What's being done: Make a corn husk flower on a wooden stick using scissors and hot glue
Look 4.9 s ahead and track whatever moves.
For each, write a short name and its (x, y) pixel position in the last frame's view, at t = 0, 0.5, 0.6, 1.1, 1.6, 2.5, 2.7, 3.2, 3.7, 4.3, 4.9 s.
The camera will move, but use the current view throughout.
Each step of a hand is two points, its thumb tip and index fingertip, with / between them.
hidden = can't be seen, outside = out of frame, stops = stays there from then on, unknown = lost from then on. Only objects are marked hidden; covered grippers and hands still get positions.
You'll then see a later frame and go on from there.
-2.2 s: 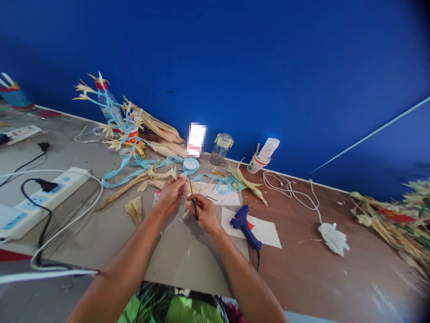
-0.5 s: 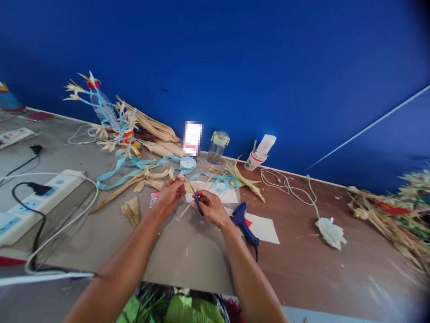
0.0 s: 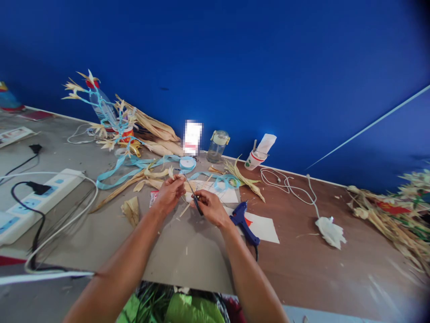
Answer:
black-handled scissors: (195, 196) (195, 196) (196, 194) (203, 193) stops
corn husk flower on a wooden stick: (187, 186) (188, 185) (188, 185) (192, 187) (196, 187) (199, 191) (199, 191) (199, 186) (201, 188) (203, 188) (205, 189)
left hand: (187, 178)/(183, 181) (187, 178)/(181, 182) (187, 178)/(181, 182) (194, 183)/(189, 185) (198, 185)/(192, 189) (202, 188)/(197, 190) (199, 186)/(195, 189) (196, 183)/(192, 185) (198, 186)/(200, 186) (199, 187)/(195, 187) (200, 189)/(198, 190)
right hand: (191, 203)/(192, 201) (192, 202)/(190, 199) (193, 199)/(192, 196) (204, 199)/(206, 190) (202, 198)/(207, 193) (204, 189)/(203, 191) (203, 190)/(205, 193) (210, 184)/(209, 185) (211, 184)/(210, 188) stops

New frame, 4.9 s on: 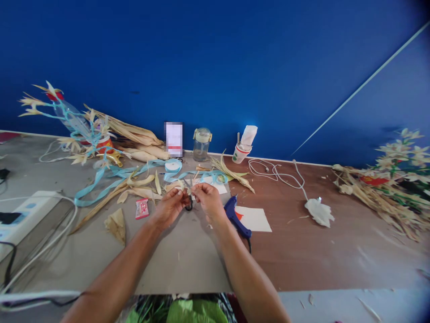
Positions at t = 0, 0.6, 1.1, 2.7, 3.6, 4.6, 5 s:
corn husk flower on a wooden stick: (189, 191) (189, 191) (190, 191) (190, 193) (166, 180) (161, 176) (175, 182)
left hand: (184, 192)/(183, 193) (186, 192)/(183, 194) (186, 194)/(183, 195) (188, 196)/(187, 194) (165, 183)/(163, 182) (160, 181)/(159, 181) (174, 187)/(173, 185)
right hand: (193, 187)/(194, 191) (193, 189)/(194, 193) (193, 189)/(195, 194) (193, 189)/(195, 194) (190, 178)/(187, 175) (182, 158)/(180, 152) (177, 186)/(176, 188)

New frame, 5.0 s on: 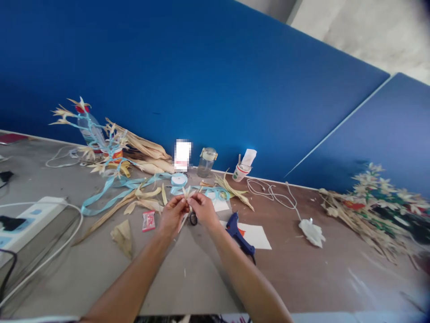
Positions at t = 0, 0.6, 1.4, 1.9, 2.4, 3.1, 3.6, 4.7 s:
corn husk flower on a wooden stick: (187, 195) (196, 199) (199, 201) (193, 199) (195, 199) (199, 201) (199, 201) (196, 204)
left hand: (187, 200)/(185, 198) (195, 204)/(193, 202) (198, 206)/(193, 204) (193, 203)/(189, 201) (195, 204)/(192, 203) (198, 207)/(194, 206) (196, 206)/(194, 205) (195, 204)/(192, 200)
right hand: (189, 200)/(187, 201) (198, 200)/(198, 205) (209, 197)/(207, 199) (211, 195)/(210, 200) (206, 196)/(204, 197) (204, 198)/(202, 202) (210, 193)/(206, 199) (201, 199)/(200, 203)

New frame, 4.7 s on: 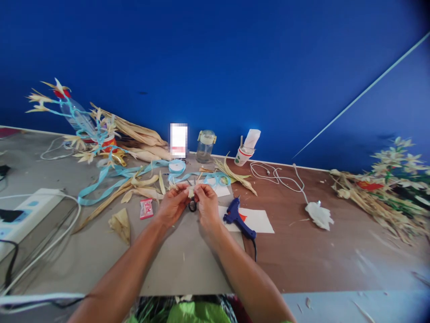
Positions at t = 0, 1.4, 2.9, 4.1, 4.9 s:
corn husk flower on a wooden stick: (191, 191) (186, 189) (182, 189) stops
left hand: (190, 191)/(187, 187) (185, 186)/(181, 188) (176, 184)/(173, 187) stops
right hand: (196, 186)/(196, 189) (202, 197)/(202, 192) (197, 204)/(193, 194) (193, 211)/(186, 199) (193, 212)/(186, 198)

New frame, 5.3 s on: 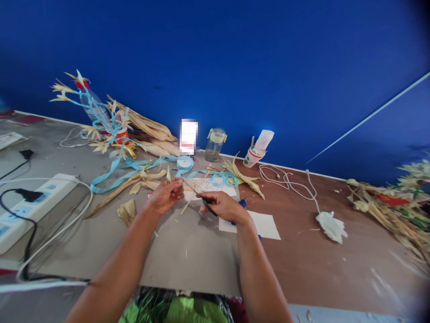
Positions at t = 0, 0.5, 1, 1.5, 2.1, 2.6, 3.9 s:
black-handled scissors: (200, 196) (201, 195) (210, 180) (209, 180) (204, 184) (192, 195) (193, 196)
corn husk flower on a wooden stick: (187, 187) (187, 186) (192, 186) (197, 185) (195, 186) (184, 186) (183, 186)
left hand: (183, 182)/(178, 186) (183, 182)/(178, 186) (188, 184)/(183, 189) (192, 187)/(192, 187) (193, 186)/(188, 188) (182, 180)/(178, 183) (182, 178)/(177, 182)
right hand: (199, 209)/(193, 196) (200, 207)/(195, 196) (200, 192)/(202, 181) (200, 187)/(205, 178) (195, 191)/(198, 181) (190, 203)/(189, 196) (191, 203)/(192, 204)

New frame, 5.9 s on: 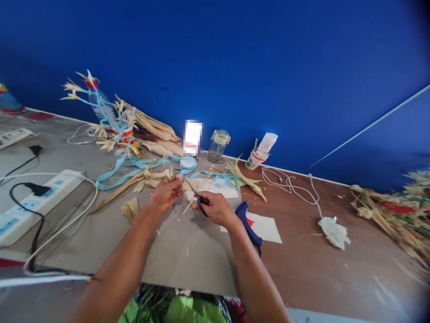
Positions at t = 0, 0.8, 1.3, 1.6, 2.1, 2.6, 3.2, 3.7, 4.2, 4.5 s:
black-handled scissors: (198, 196) (203, 192) (203, 192) (198, 196) (209, 183) (209, 183) (209, 183) (209, 187) (215, 183) (212, 182)
corn husk flower on a wooden stick: hidden (190, 187) (191, 187) (191, 191) (197, 185) (199, 185) (201, 185) (201, 188) (201, 185) (200, 185)
right hand: (195, 204)/(194, 202) (199, 198)/(201, 195) (198, 196)/(200, 191) (194, 202)/(195, 199) (199, 190)/(205, 178) (204, 189)/(207, 178) (205, 192)/(207, 179) (205, 196)/(204, 184) (205, 189)/(209, 181) (201, 188)/(208, 177)

